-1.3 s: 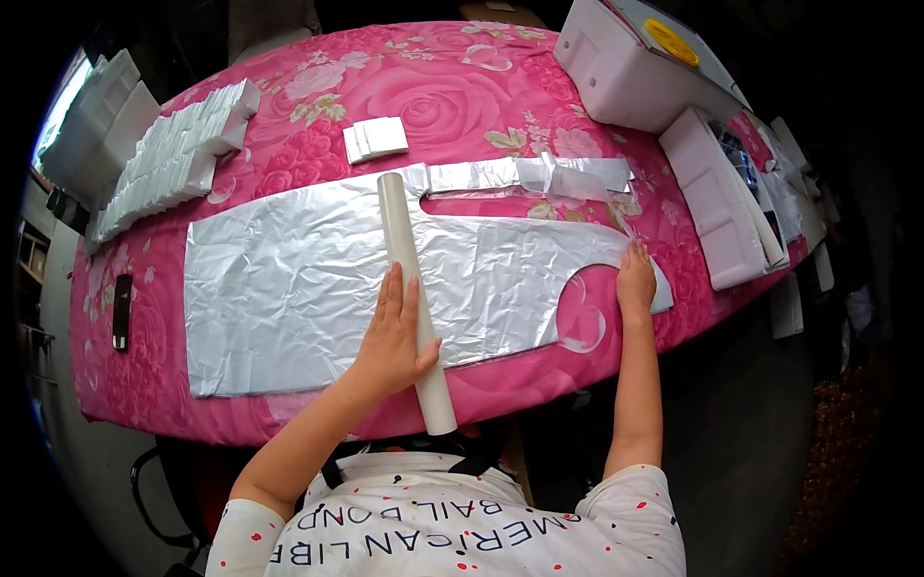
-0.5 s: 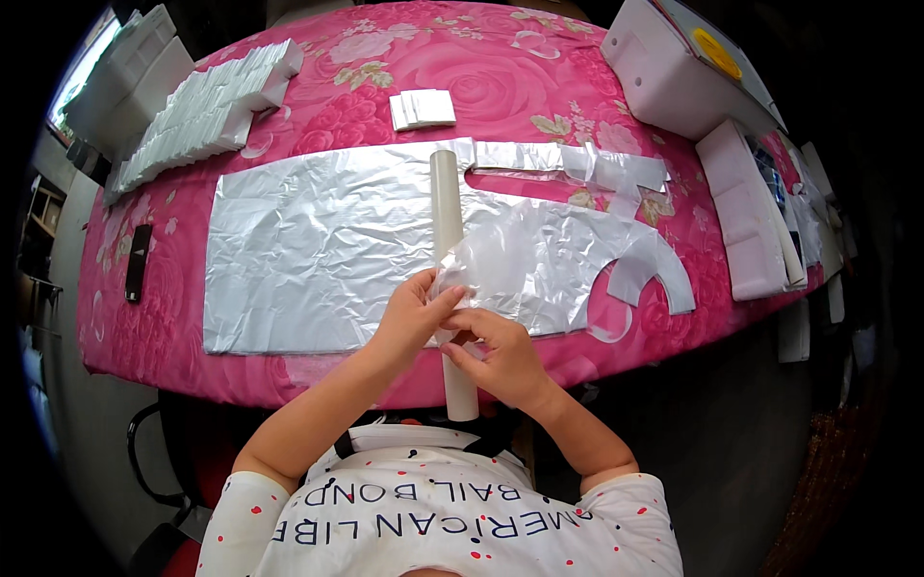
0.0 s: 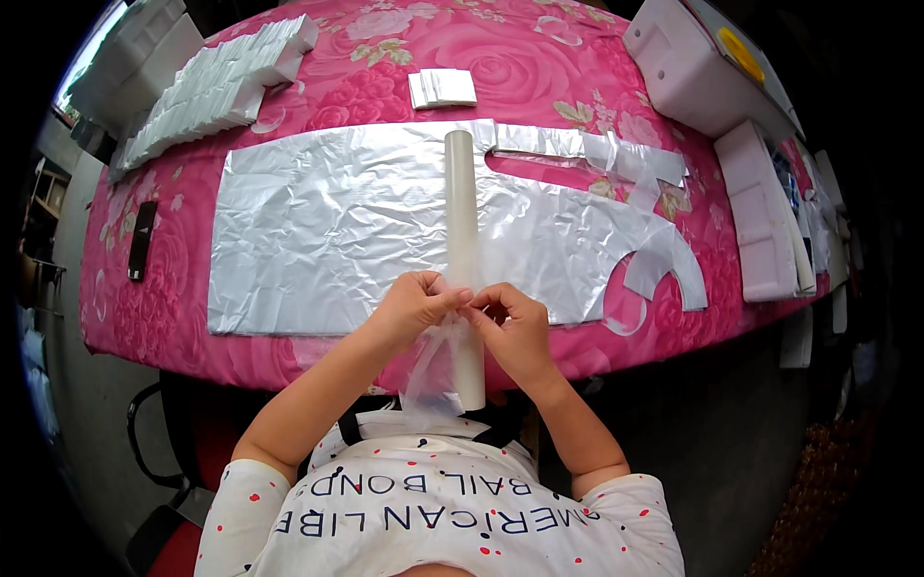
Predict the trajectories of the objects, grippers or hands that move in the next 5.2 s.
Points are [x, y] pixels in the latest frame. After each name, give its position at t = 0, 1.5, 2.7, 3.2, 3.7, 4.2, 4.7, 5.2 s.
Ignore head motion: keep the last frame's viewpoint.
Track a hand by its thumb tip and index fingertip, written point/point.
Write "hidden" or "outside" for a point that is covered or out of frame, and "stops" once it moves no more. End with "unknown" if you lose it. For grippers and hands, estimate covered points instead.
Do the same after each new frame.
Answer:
thin translucent plastic apron: [419, 252] [381, 237] [396, 228] [371, 219] [360, 229] [362, 229] [362, 229] [355, 226]
left hand: [467, 292]/[449, 302] [450, 270]/[453, 227] unknown
right hand: [465, 312]/[477, 302] [468, 401]/[489, 396] [687, 144]/[678, 136] [395, 184]/[392, 133] [401, 220]/[414, 149] [513, 159]/[508, 129] [653, 168]/[657, 167] [472, 307]/[472, 256]

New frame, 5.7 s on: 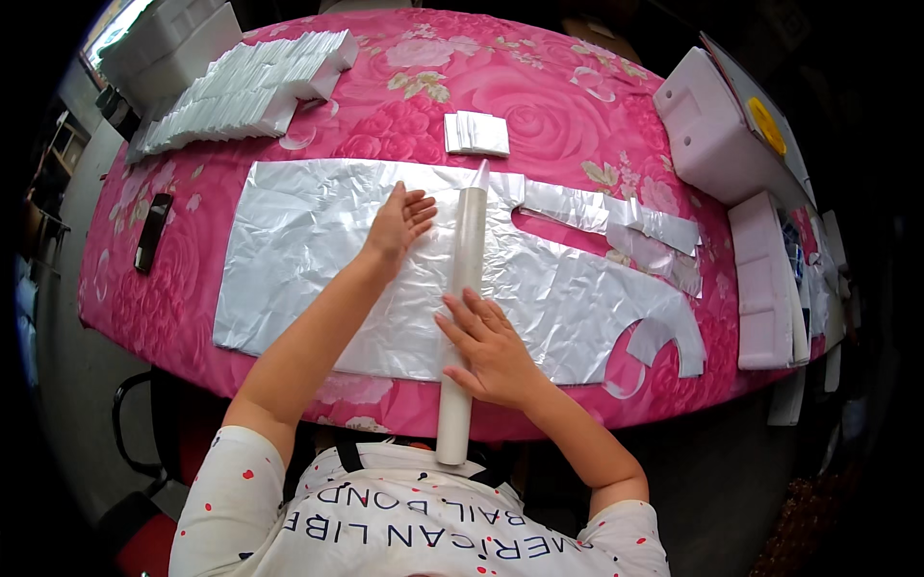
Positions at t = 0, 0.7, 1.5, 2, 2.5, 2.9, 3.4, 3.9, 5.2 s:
white plastic tube: [463, 323] [306, 295] [288, 298] [342, 298] [364, 299] [385, 364] [370, 383] [361, 410] [421, 314]
thin translucent plastic apron: [361, 263] [318, 255] [318, 239] [377, 229] [393, 241] [421, 324] [405, 343] [485, 303] [455, 283]
left hand: [392, 182]/[420, 195] [224, 365]/[239, 350] [259, 411]/[314, 385] [334, 445]/[363, 409] [345, 407]/[370, 393] [354, 393]/[366, 410] [342, 420]/[346, 436] [325, 449]/[333, 448] [446, 432]/[452, 368]
right hand: [439, 370]/[435, 318] [291, 323]/[277, 297] [276, 266]/[275, 226] [318, 268]/[318, 226] [334, 301]/[344, 268] [431, 276]/[445, 258] [474, 268]/[470, 271] [565, 236]/[563, 241] [470, 310]/[472, 278]

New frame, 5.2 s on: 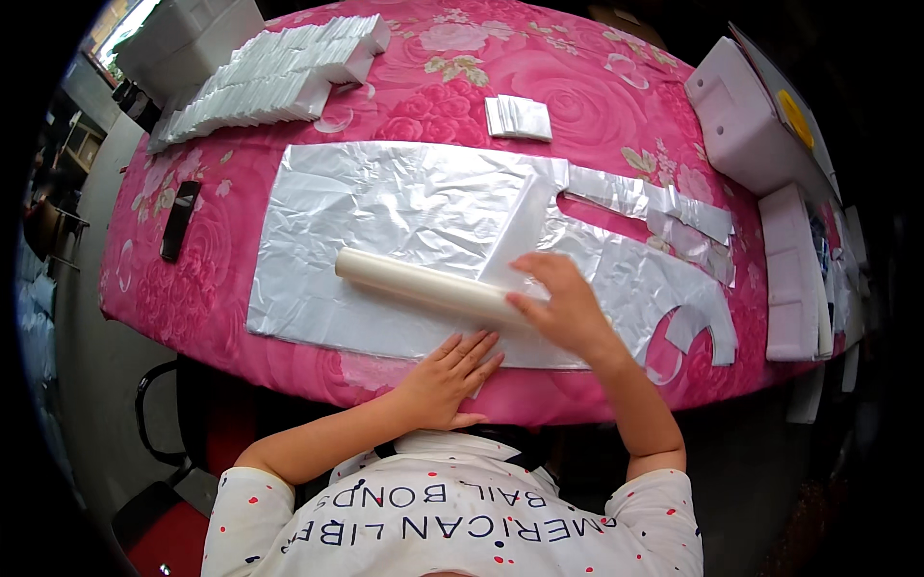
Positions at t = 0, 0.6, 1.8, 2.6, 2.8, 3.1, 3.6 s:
white plastic tube: [469, 297] [575, 266] [518, 195] stops
thin translucent plastic apron: [498, 267] [501, 287] [497, 311] [502, 273] [503, 273] [502, 271] [485, 321]
left hand: [489, 418]/[497, 353] [477, 415]/[496, 354] [452, 384]/[485, 349] [495, 329]/[496, 278] [491, 324]/[495, 275] [478, 300]/[492, 269] [451, 359]/[479, 334]
right hand: [519, 294]/[521, 262] [601, 313]/[606, 276] [508, 347]/[493, 325] [510, 291]/[516, 299] [513, 298]/[521, 266] [525, 294]/[505, 267] [503, 349]/[491, 334]

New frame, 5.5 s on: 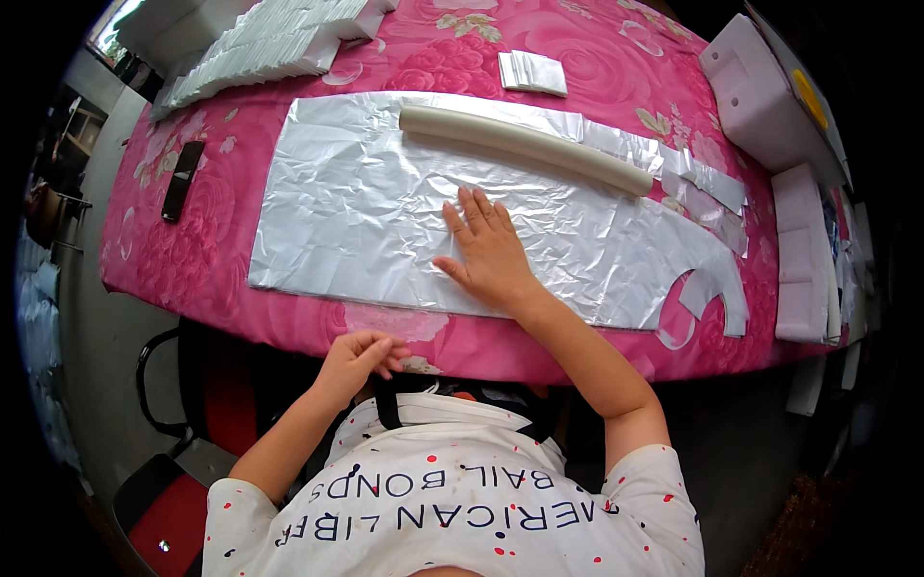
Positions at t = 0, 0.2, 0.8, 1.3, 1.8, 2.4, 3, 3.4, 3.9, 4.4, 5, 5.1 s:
white plastic tube: [530, 144] [530, 144] [530, 144] [530, 144] [533, 181] [531, 249] [547, 257] [552, 259] [569, 263] [552, 259] [563, 264] [563, 264]
thin translucent plastic apron: [484, 245] [392, 336] [444, 200] [549, 82] [554, 76] stops
thin translucent plastic apron: [448, 205] [448, 205] [448, 205] [448, 205] [448, 205] [448, 205] [448, 205] [604, 250] [598, 252] [443, 222] [459, 210] [452, 205]
left hand: [388, 342]/[401, 343] [378, 368]/[391, 374] [337, 331]/[335, 304] [356, 329]/[355, 303] [467, 295]/[470, 246] [530, 305]/[540, 235] [544, 307]/[556, 245] [549, 308]/[560, 248] [572, 317]/[582, 257] [360, 239]/[362, 244] [458, 236]/[476, 201] [521, 252]/[537, 212]
right hand: [437, 259]/[450, 203] [362, 366]/[359, 301] [468, 200]/[471, 190] [554, 82]/[585, 76] [590, 230]/[591, 200] [566, 274]/[575, 232] [710, 265]/[723, 249] [723, 277]/[728, 268] [693, 285]/[702, 287] [518, 366]/[556, 356] [536, 370]/[550, 367] [537, 372]/[551, 371]

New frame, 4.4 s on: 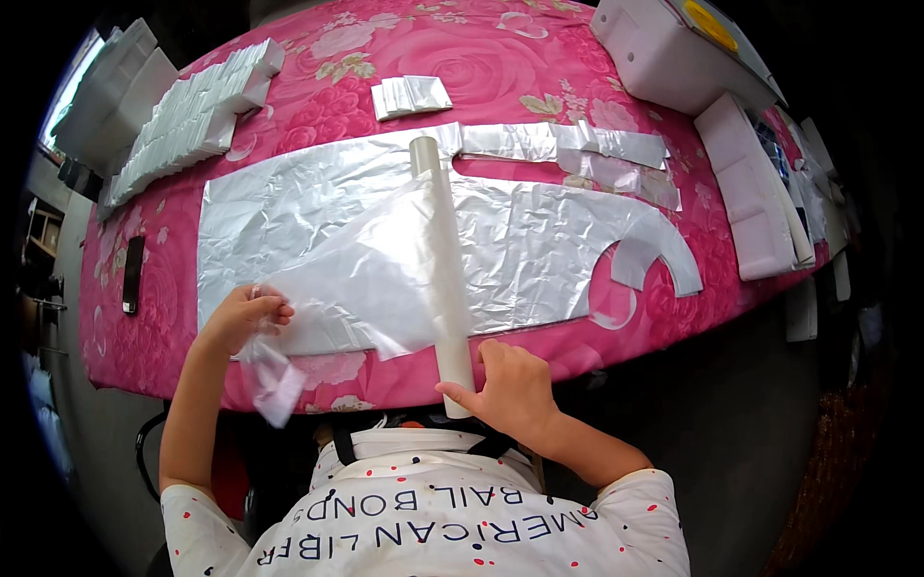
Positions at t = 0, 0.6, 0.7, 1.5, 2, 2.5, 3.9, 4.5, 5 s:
white plastic tube: [443, 276] [463, 276] [464, 276] [455, 275] [455, 275] [455, 275] [260, 292] [221, 309] [269, 291]
thin translucent plastic apron: [375, 260] [377, 246] [364, 243] [369, 236] [355, 214] [355, 243] [289, 250] [251, 249] [335, 207]
left hand: [280, 298]/[285, 302] [357, 276]/[363, 239] [421, 275]/[425, 233] [437, 288]/[434, 241] [441, 289]/[437, 240] [449, 290]/[443, 237] [188, 324]/[213, 310] [262, 401]/[246, 368] [296, 412]/[320, 373]
right hand: [445, 385]/[484, 368] [469, 385]/[488, 378] [471, 387]/[490, 382] [485, 124]/[464, 130] [666, 93]/[651, 79] [237, 290]/[236, 258] [261, 351]/[243, 317] [211, 292]/[218, 245] [241, 253]/[255, 227]

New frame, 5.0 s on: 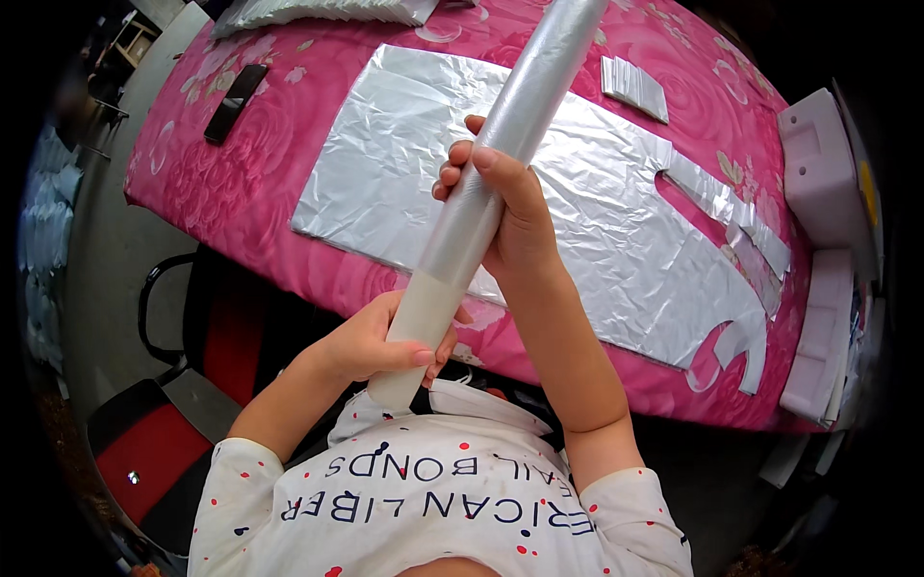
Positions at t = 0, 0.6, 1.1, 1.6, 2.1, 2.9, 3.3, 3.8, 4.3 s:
white plastic tube: [476, 206] [529, 213] [456, 313] [452, 305] [448, 323] [560, 230] [560, 230] [681, 199] [578, 227]
thin translucent plastic apron: [505, 140] [565, 156] [501, 275] [493, 268] [574, 229] [568, 207] [559, 210] [557, 230] [548, 252]
left hand: [437, 354]/[462, 314] [484, 296]/[495, 296] [424, 356]/[426, 363] [405, 361]/[417, 365] [392, 378]/[399, 372] [502, 337]/[540, 283] [514, 376]/[537, 302] [512, 385]/[540, 314] [508, 384]/[541, 330]
right hand: [479, 149]/[472, 123] [495, 232]/[497, 197] [641, 164]/[637, 155] [580, 185]/[571, 187] [665, 172]/[663, 180] [622, 149]/[622, 155] [602, 197]/[608, 169] [681, 243]/[690, 211] [603, 255]/[596, 219]

